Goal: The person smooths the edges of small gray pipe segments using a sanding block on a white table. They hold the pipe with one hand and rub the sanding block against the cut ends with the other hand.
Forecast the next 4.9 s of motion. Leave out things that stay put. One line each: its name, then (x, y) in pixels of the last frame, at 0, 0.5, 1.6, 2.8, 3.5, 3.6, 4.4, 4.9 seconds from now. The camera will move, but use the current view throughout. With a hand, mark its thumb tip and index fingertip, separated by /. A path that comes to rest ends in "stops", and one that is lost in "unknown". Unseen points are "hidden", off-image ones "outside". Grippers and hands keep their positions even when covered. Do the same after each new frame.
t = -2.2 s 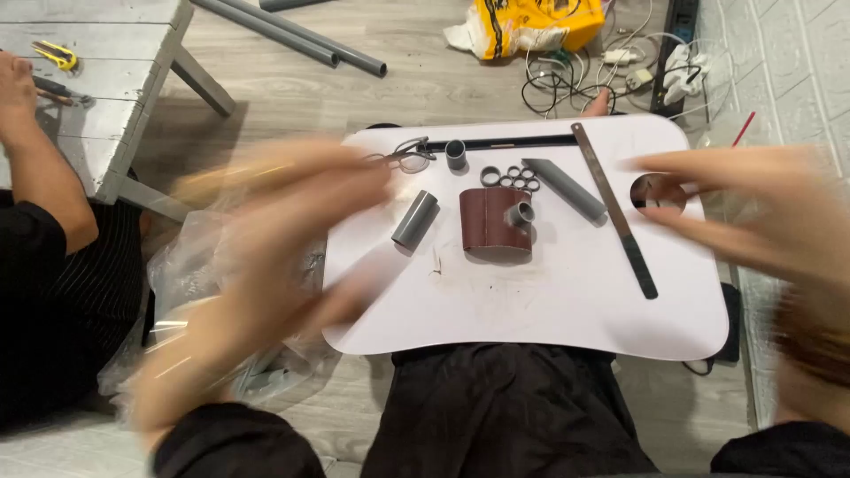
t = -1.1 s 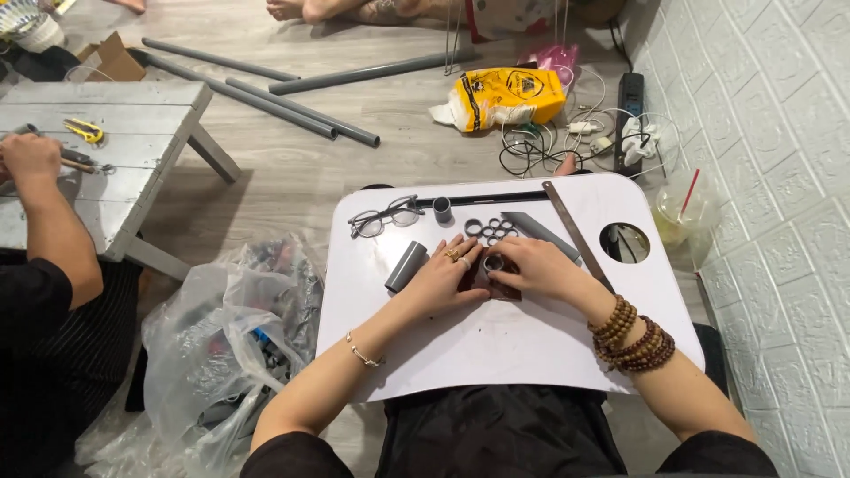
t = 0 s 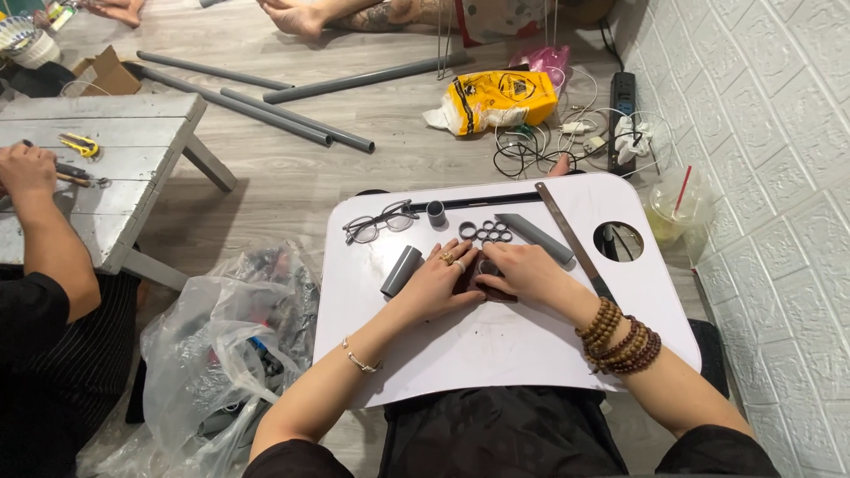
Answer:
reddish-brown sandpaper: (485, 279) (484, 278) (482, 262) stops
left hand: (484, 299)/(474, 249) (482, 298)/(475, 249) (489, 280)/(476, 233) (484, 281)/(475, 233) unknown
right hand: (482, 279)/(493, 261) (483, 284)/(490, 265) (485, 261)/(482, 241) (483, 270)/(490, 250) (479, 265)/(493, 250) (478, 266)/(493, 249) (483, 267)/(498, 248) (477, 263)/(499, 246)

